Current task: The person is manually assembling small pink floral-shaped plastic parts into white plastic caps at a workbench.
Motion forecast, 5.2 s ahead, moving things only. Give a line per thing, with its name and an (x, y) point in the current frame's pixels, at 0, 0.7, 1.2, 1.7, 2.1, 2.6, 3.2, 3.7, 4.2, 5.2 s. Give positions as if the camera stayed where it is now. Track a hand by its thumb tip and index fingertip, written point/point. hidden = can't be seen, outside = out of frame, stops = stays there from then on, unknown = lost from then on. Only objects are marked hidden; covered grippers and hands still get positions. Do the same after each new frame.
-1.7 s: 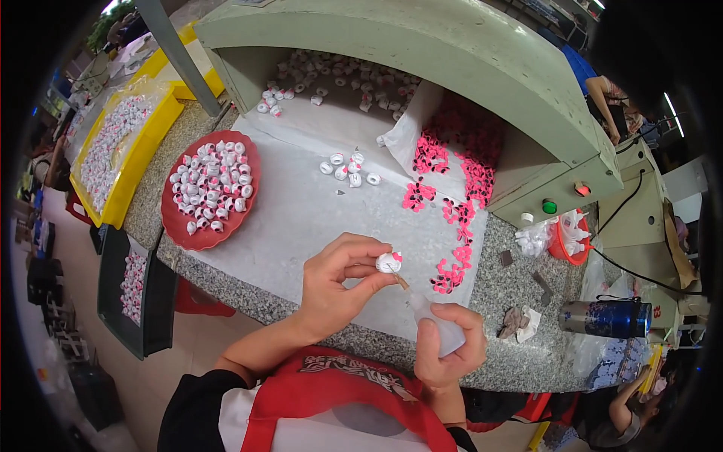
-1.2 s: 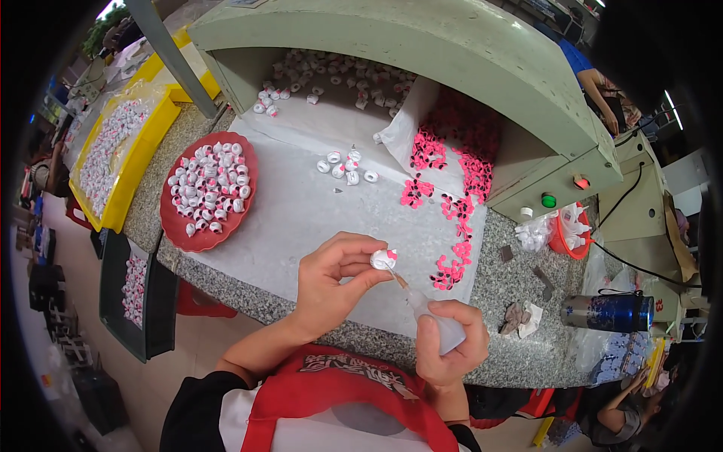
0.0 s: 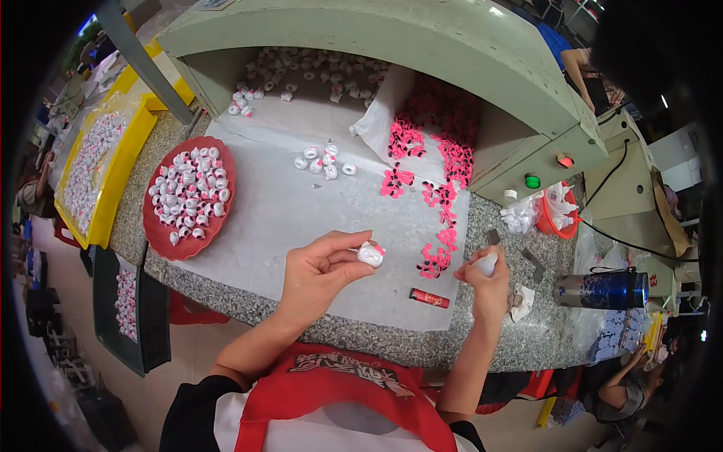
translucent glue squeeze bottle: (485, 264) (434, 292) (429, 296) (426, 291) (423, 288) (426, 284) (400, 253) (417, 253) (426, 317) (425, 315)
white plastic cap with pink bow: (371, 254) (382, 265) (384, 273) (382, 271) (389, 266) (383, 280) hidden hidden hidden hidden
white plastic cap with pink bow: (300, 163) (300, 163) (300, 163) (300, 163) (300, 163) (300, 163) (300, 163) (317, 191) (360, 245) (360, 247)
left hand: (365, 269)/(367, 236) (377, 276)/(383, 250) (377, 282)/(388, 259) (376, 279)/(386, 260) (376, 271)/(378, 243) (378, 294)/(382, 271) (233, 187)/(227, 167) (310, 195)/(317, 176) (362, 260)/(358, 226) (358, 264)/(358, 231)
right hand: (467, 257)/(470, 247) (396, 284)/(403, 276) (390, 284)/(398, 271) (388, 284)/(396, 270) (388, 279)/(398, 261) (388, 288)/(390, 271) (369, 248)/(379, 236) (407, 264)/(424, 241) (413, 313)/(423, 294) (410, 306)/(421, 292)

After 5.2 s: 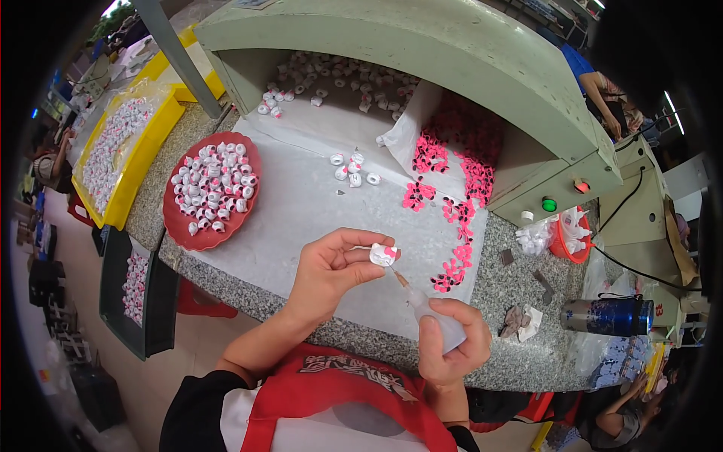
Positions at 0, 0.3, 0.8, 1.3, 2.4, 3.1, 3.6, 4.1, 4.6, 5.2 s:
translucent glue squeeze bottle: (439, 324) (440, 324) (439, 317) (456, 265) (430, 237) (456, 272) (432, 283) (430, 295) stops
white plastic cap with pink bow: (383, 254) (383, 257) (386, 258) (397, 266) hidden (370, 255) (382, 269) (381, 270) (383, 274) (386, 273)
small pink and black plastic part: hidden hidden hidden hidden (411, 236) (410, 265) (389, 275) stops
left hand: (378, 270)/(380, 239) (377, 272)/(380, 241) (379, 273)/(382, 242) (389, 280)/(392, 253) unknown
right hand: (425, 315)/(438, 302) (427, 314)/(439, 299) (438, 308)/(447, 291) (450, 271)/(462, 264) (417, 241)/(428, 237) (412, 268)/(416, 258) (389, 281)/(398, 272) (389, 285)/(399, 269) stops

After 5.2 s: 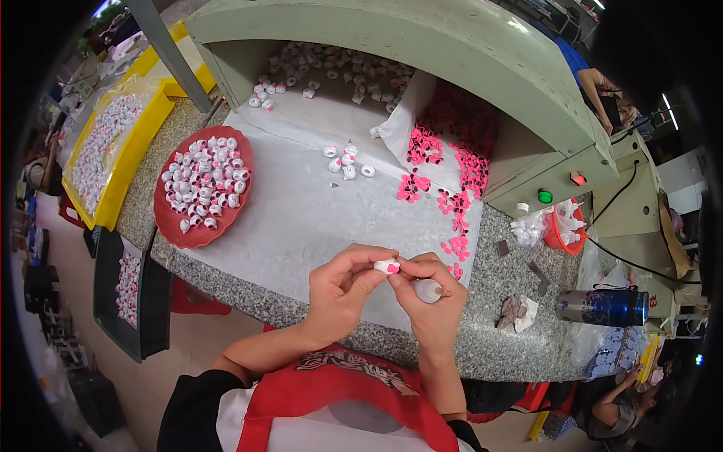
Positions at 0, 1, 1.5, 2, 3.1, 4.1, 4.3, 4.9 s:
translucent glue squeeze bottle: (428, 290) (438, 285) (429, 283) (396, 258) (442, 321) (441, 321) (444, 320) (483, 283)
white plastic cap with pink bow: (386, 267) (393, 282) (385, 279) hidden hidden hidden hidden hidden
white plastic cap with pink bow: (330, 151) (330, 151) (330, 151) (330, 151) (391, 253) (386, 252) (387, 255) (384, 247)
left hand: (381, 271)/(389, 252) (387, 293)/(392, 271) (379, 290)/(384, 267) (255, 199)/(251, 184) (387, 265)/(390, 239) (380, 266)/(384, 238) (382, 268)/(386, 239) (379, 262)/(381, 233)
right hand: (392, 279)/(400, 262) (396, 288)/(413, 278) (387, 285)/(396, 272) (368, 252)/(374, 250) (424, 314)/(441, 300) (423, 308)/(439, 300) (426, 309)/(442, 300) (469, 280)/(478, 272)

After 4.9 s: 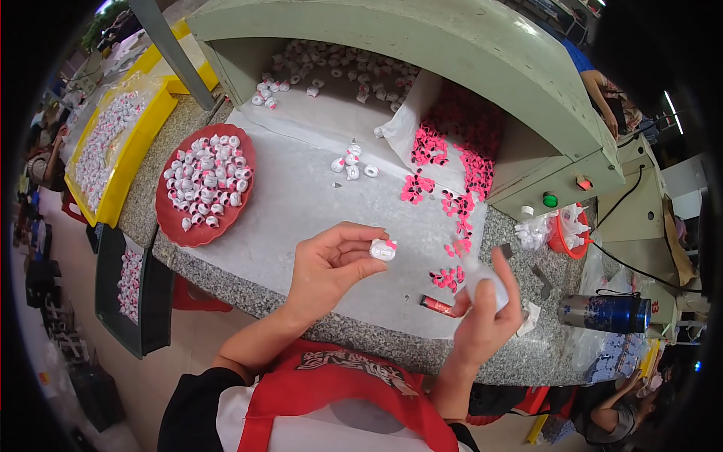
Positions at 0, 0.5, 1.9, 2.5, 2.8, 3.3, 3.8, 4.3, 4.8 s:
translucent glue squeeze bottle: (483, 287) (454, 250) (434, 301) (429, 292) (438, 300) (423, 284) (422, 261) (437, 276) (446, 326)
white plastic cap with pink bow: (383, 250) (379, 256) (391, 278) (390, 266) (393, 289) (375, 276) hidden hidden hidden
white plastic cap with pink bow: (338, 165) (338, 165) (338, 165) (338, 165) (338, 165) (338, 165) (338, 165) (375, 228) (387, 254)
left hand: (378, 265)/(380, 236) (378, 272)/(379, 241) (387, 286)/(398, 268) (381, 271)/(391, 251) (385, 297)/(393, 268) (373, 286)/(377, 269) (251, 169)/(246, 149) (372, 233)/(381, 212) (383, 271)/(390, 240)
right hand: (469, 285)/(478, 276) (448, 254)/(458, 248) (401, 291)/(407, 273) (397, 284)/(406, 267) (396, 295)/(405, 279) (384, 279)/(388, 272) (388, 251)/(397, 244) (427, 287)/(448, 263) (434, 323)/(451, 306)

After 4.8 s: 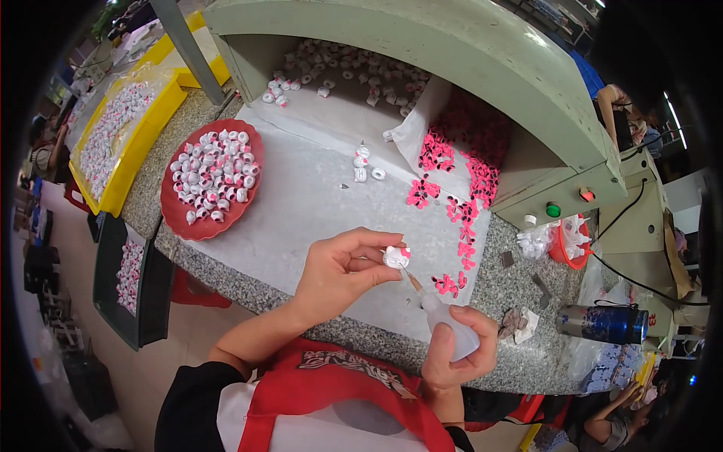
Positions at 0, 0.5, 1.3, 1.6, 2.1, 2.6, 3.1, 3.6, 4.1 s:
translucent glue squeeze bottle: (451, 330) (446, 326) (450, 326) (449, 329) (497, 275) (459, 251) (464, 250) (437, 293) (438, 306)
white plastic cap with pink bow: (396, 257) (395, 260) (393, 260) (390, 258) (401, 266) (393, 264) (393, 264) (398, 270) (400, 280)
left hand: (391, 272)/(400, 242) (388, 274)/(397, 243) (385, 275)/(394, 243) (383, 274)/(391, 241) (391, 280)/(400, 250) (388, 279)/(395, 250) (388, 279)/(396, 250) (390, 279)/(402, 255) (390, 291)/(404, 266)
right hand: (439, 326)/(456, 311) (430, 320)/(448, 306) (437, 318)/(452, 307) (436, 319)/(450, 309) (486, 265)/(491, 255) (457, 252)/(467, 246) (461, 253)/(464, 245) (415, 288)/(414, 284) (407, 295)/(415, 284)

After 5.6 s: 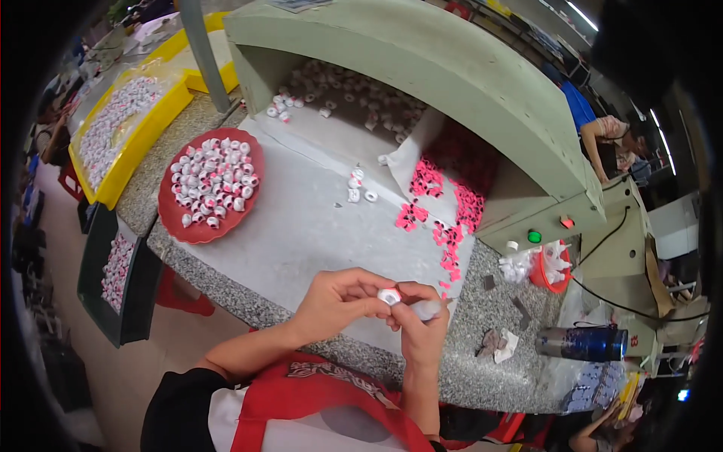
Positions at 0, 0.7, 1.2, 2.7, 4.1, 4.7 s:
translucent glue squeeze bottle: (425, 310) (406, 303) (421, 289) (423, 340) (430, 341) (434, 335)
white plastic cap with pink bow: (389, 296) (371, 295) hidden hidden hidden hidden
left hand: (383, 310)/(391, 290) (367, 301)/(371, 286) (277, 187)/(268, 171) (375, 289)/(381, 262) stops
right hand: (395, 306)/(399, 293) (375, 300)/(378, 287) (394, 275)/(399, 271) (413, 331)/(427, 320) (417, 331)/(426, 322) (429, 328)/(436, 320)

